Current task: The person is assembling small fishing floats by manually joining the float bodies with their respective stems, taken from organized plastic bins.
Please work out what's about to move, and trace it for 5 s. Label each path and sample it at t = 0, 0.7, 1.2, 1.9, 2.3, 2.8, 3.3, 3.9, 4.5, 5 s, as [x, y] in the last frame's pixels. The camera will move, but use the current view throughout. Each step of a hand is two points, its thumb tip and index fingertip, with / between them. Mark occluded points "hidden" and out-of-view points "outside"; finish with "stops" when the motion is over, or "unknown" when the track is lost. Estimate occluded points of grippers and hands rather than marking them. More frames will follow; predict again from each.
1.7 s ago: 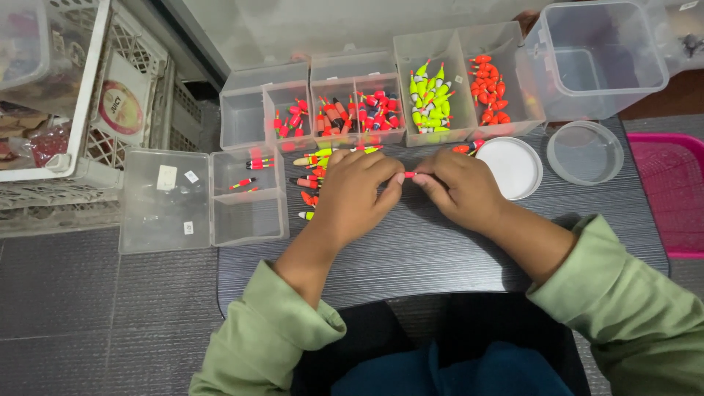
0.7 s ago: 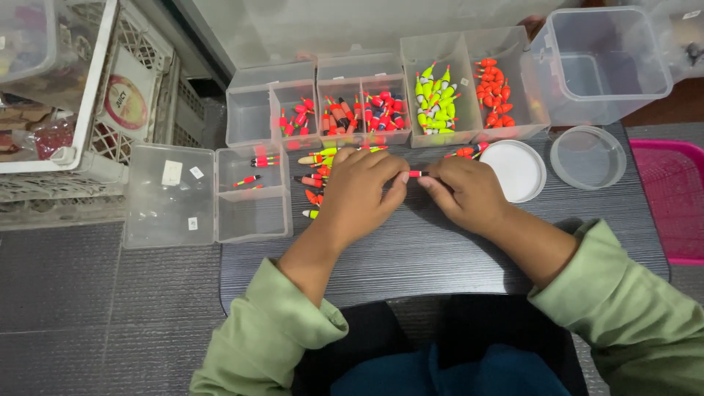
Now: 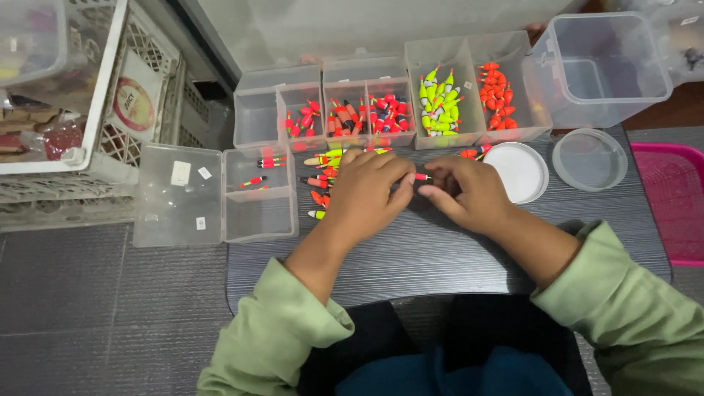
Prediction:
pink-red float with black tip: [421, 177] [421, 154] [364, 163] [280, 177] stops
orange-red banded float: hidden hidden [346, 248] [392, 218] [391, 219] [391, 218] [391, 217] [389, 217] [392, 218] [405, 191]
left hand: [412, 179]/[412, 174] [415, 168]/[412, 162] [253, 184]/[235, 175] [390, 233]/[383, 221] [390, 229]/[379, 218] [388, 229]/[379, 217] [389, 228]/[380, 218] [385, 226]/[379, 216] [390, 228]/[379, 213] [396, 198]/[397, 187]
right hand: [424, 189]/[429, 169] [424, 166]/[425, 155] [362, 246]/[348, 229] [400, 216]/[395, 208] [403, 215]/[400, 212] [403, 212]/[399, 213] [403, 211]/[401, 211] [403, 213]/[399, 213] [404, 213]/[400, 213] [413, 193]/[409, 188]

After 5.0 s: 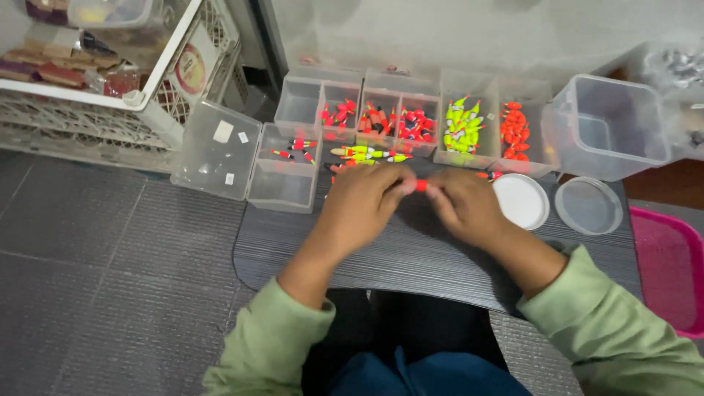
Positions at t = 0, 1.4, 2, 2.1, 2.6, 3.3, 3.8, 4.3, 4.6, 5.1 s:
yellow and white float: hidden [414, 187] [415, 179] [415, 180] [416, 178] [418, 179] [418, 177] [418, 178] [417, 180] [463, 147]
left hand: [413, 186]/[415, 179] [418, 198]/[415, 185] [412, 186]/[411, 178] [413, 187]/[413, 176] [409, 183]/[411, 172] [412, 183]/[413, 173] [415, 183]/[414, 171] [410, 182]/[408, 175] [410, 181]/[408, 178] [392, 157]/[394, 143]
right hand: [426, 191]/[423, 187] [425, 193]/[420, 190] [427, 186]/[419, 185] [426, 186]/[420, 185] [426, 185]/[418, 184] [429, 185]/[421, 182] [427, 185]/[423, 184] [428, 185]/[421, 184] [425, 187]/[420, 185] [455, 161]/[463, 146]

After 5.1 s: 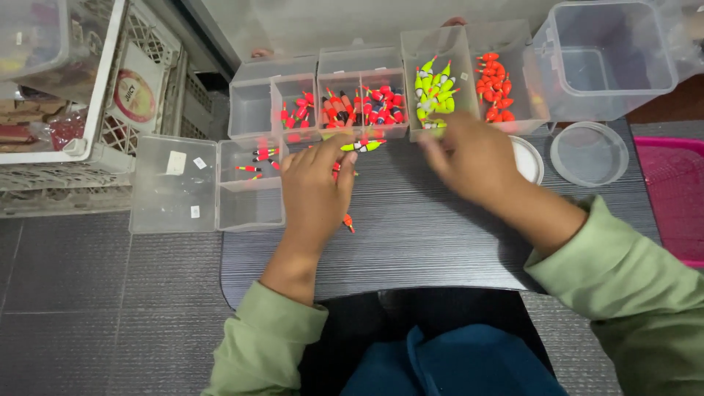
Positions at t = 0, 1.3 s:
left hand: [355, 155]/[353, 140] [367, 169]/[368, 169]
right hand: [428, 140]/[435, 121] [395, 176]/[394, 171]

